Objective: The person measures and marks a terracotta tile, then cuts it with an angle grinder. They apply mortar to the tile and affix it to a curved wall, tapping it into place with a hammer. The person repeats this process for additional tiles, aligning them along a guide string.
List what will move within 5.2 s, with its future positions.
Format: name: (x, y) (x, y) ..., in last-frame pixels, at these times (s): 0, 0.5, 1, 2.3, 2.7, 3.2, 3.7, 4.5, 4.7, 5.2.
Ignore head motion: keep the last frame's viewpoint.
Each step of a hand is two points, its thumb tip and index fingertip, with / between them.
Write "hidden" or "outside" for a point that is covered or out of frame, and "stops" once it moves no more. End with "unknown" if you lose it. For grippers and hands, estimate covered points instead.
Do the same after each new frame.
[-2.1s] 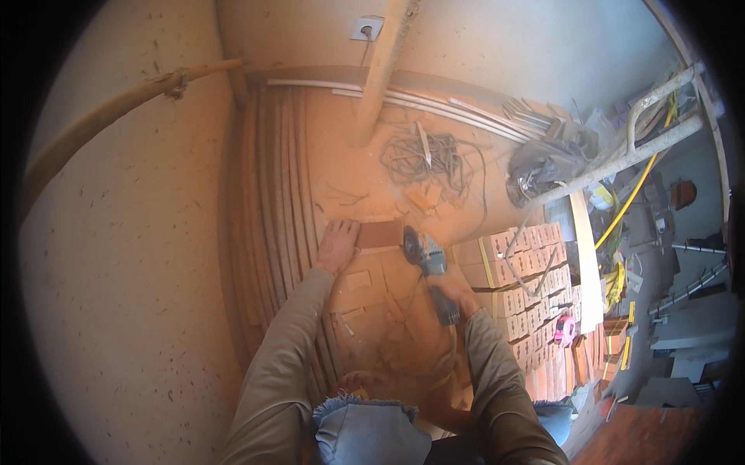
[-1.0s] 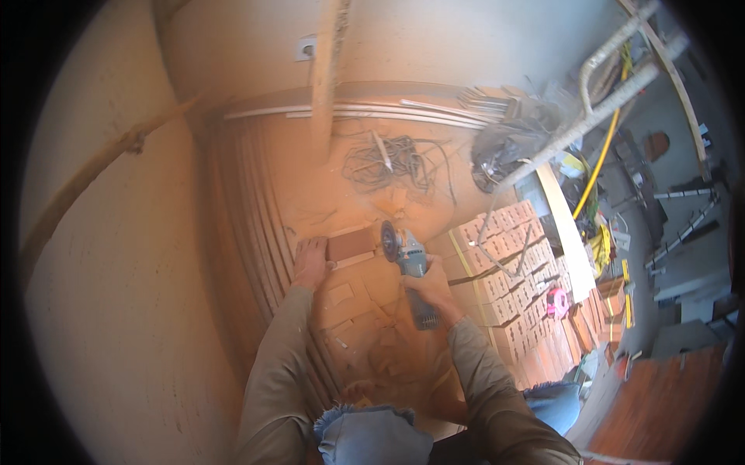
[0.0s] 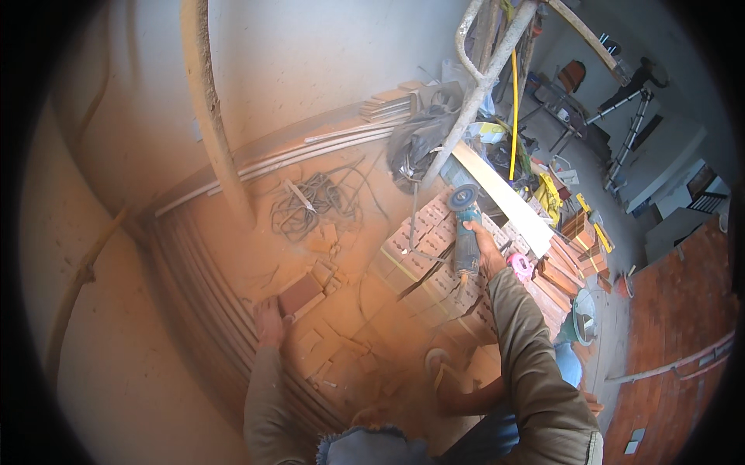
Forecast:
terracotta tile: (297, 294) (295, 295) (296, 295) (248, 333) (291, 351) (375, 336) (433, 327) (593, 279) (632, 255) (615, 264)
left hand: (290, 318)/(274, 298) (289, 318)/(273, 298) (290, 319)/(273, 299) (256, 345)/(236, 352) (299, 375)/(250, 383) (376, 359)/(342, 366) (471, 338)/(443, 347) (603, 280)/(588, 274) (637, 256)/(634, 259) (614, 266)/(617, 271)
right hand: (465, 222)/(460, 227) (459, 221)/(456, 229) (459, 227)/(465, 238) (536, 357)/(523, 352) (555, 390)/(524, 408) (555, 442)/(525, 456) (578, 445)/(553, 456) (612, 405)/(604, 412) (628, 410)/(623, 412) (610, 442)/(602, 452)

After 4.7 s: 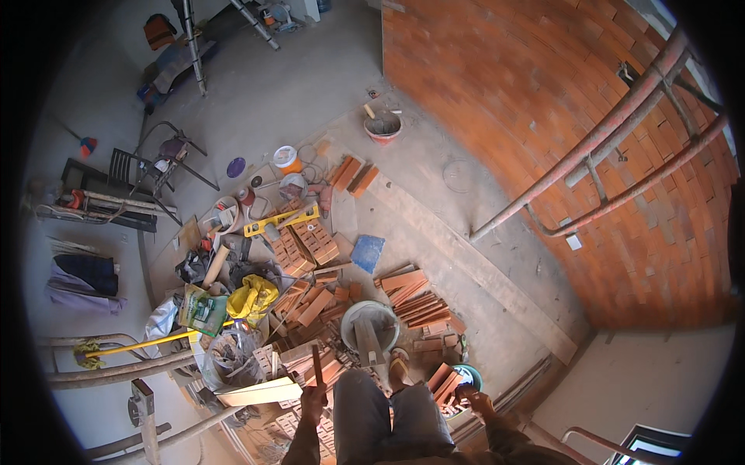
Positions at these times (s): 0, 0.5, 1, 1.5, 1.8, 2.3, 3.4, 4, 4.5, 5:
terracotta tile: (318, 370) (323, 352) (314, 253) (323, 112) (328, 91) (344, 41) outside outside outside outside
left hand: (320, 385)/(322, 393) (326, 351)/(330, 367) (323, 251)/(328, 260) (323, 115)/(325, 125) (325, 91)/(329, 98) (343, 43)/(339, 51) outside outside outside outside
right hand: (465, 395)/(461, 399) (488, 393)/(491, 396) (446, 168)/(452, 170) (449, 191)/(461, 199) (426, 115)/(436, 119) (362, 28)/(362, 38) outside outside outside outside

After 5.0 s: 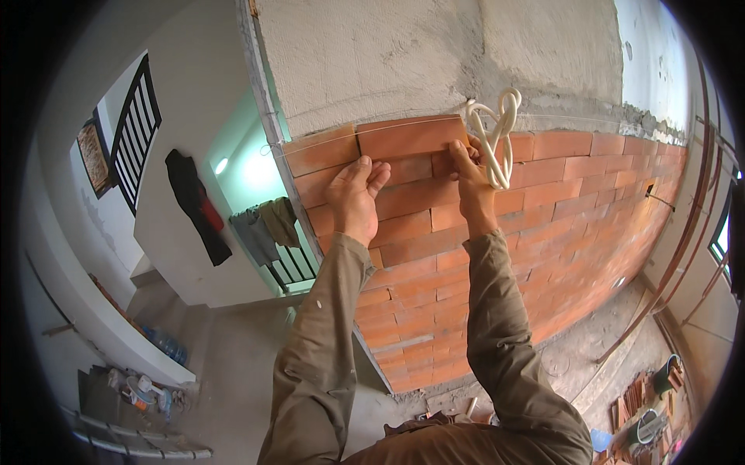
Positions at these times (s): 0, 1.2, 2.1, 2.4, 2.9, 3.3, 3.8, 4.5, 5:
terracotta tile: (411, 137) (405, 130) (409, 128) (407, 129) (407, 129) (404, 129) (397, 128) stops
left hand: (363, 159)/(370, 160) (364, 153)/(363, 160) (361, 155)/(356, 120) (361, 156)/(356, 117) (358, 156)/(356, 119) (357, 156)/(350, 119) (349, 158)/(343, 123) stops
right hand: (455, 143)/(456, 136) (448, 135)/(456, 128) (450, 132)/(450, 131) (451, 134)/(453, 127) (451, 135)/(454, 126) (446, 137)/(455, 131) (441, 136)/(450, 131) stops

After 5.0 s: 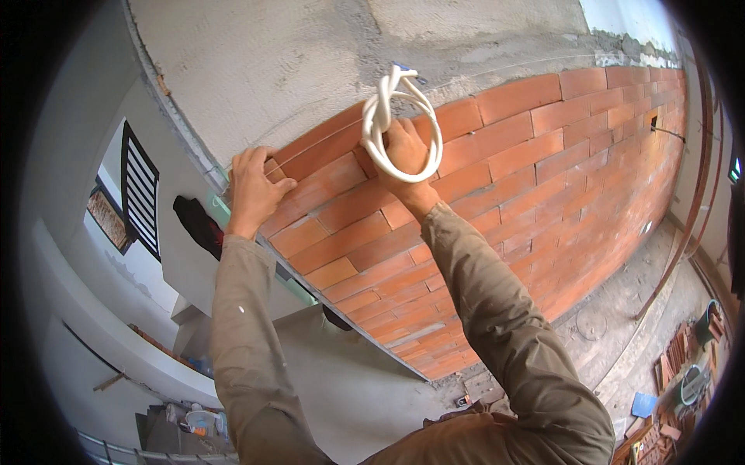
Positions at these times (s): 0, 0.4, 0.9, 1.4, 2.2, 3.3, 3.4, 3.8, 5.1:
terracotta tile: (319, 144) (330, 143) (335, 142) (344, 142) (376, 194) (440, 418) (457, 416) (463, 421) (495, 415)
left hand: (289, 185)/(275, 155) (297, 182)/(281, 154) (300, 182)/(284, 153) (305, 186)/(287, 149) (331, 277)/(316, 262) (422, 406)/(424, 424) (436, 409)/(437, 422) (456, 419)/(450, 427) (488, 418)/(485, 424)
right hand: (368, 136)/(376, 127) (371, 135)/(383, 131) (379, 120)/(388, 117) (388, 117)/(389, 119) (425, 201)/(415, 206) (469, 426)/(476, 419) (488, 419)/(495, 409) (527, 415)/(532, 415) (536, 412)/(537, 412)

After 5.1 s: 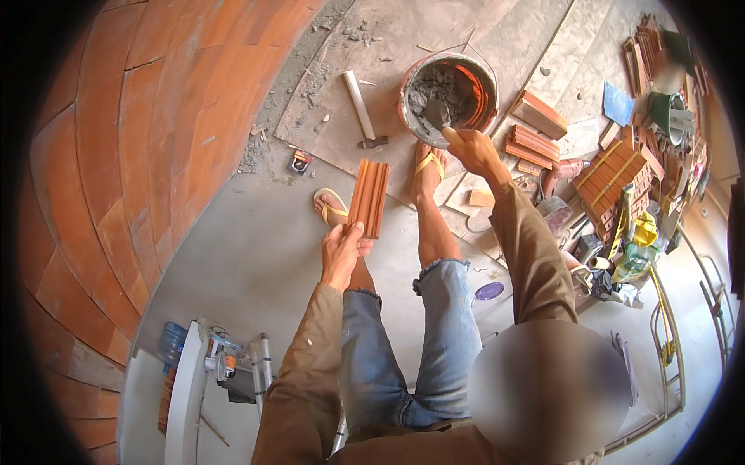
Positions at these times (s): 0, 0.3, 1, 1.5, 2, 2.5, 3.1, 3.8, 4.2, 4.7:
terracotta tile: (368, 200) (376, 160) (429, 130) (380, 156) (357, 203) (353, 162) (359, 151) (388, 119) (381, 136) (374, 145)
wooden-handled trowel: (445, 127) (446, 134) (445, 187) (475, 146) (434, 127) (439, 124) (424, 133) (424, 190) (450, 180) (433, 203)
left hand: (359, 222)/(362, 227) (370, 180)/(371, 185) (420, 146)/(420, 153) (371, 180)/(370, 185) (352, 227)/(352, 228) (345, 187)/(347, 189) (351, 172)/(351, 177) (373, 141)/(378, 145) (357, 161)/(363, 158) (357, 168)/(357, 168)
right hand: (452, 144)/(452, 139) (453, 159)/(453, 155) (434, 221)/(451, 202) (474, 168)/(476, 167) (436, 134)/(443, 150) (437, 134)/(441, 141) (435, 147)/(434, 160) (422, 231)/(436, 210) (465, 211)/(451, 203) (469, 223)/(450, 230)

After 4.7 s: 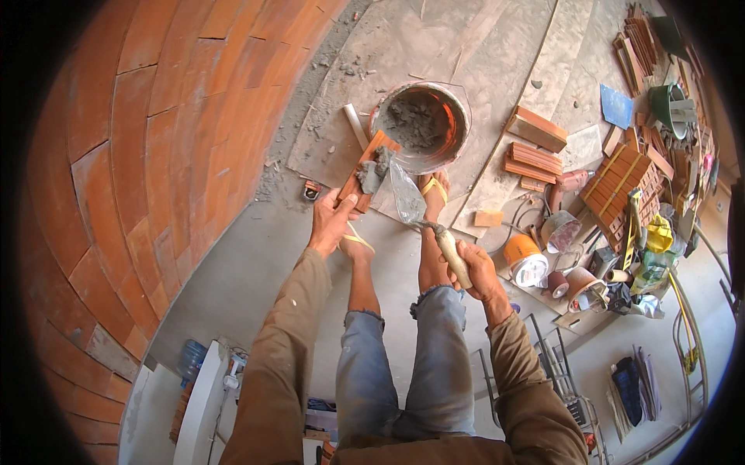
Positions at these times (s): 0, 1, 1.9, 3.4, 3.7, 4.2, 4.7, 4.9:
terracotta tile: (369, 173) (346, 203) (349, 286) hidden hidden hidden hidden hidden
wooden-handled trowel: (426, 224) (440, 170) (464, 155) hidden hidden hidden hidden hidden
left hand: (354, 195)/(356, 195) (332, 227)/(340, 225) (332, 312)/(342, 306) unknown
right hand: (462, 242)/(445, 249) (452, 184)/(439, 199) (469, 146)/(478, 151) unknown

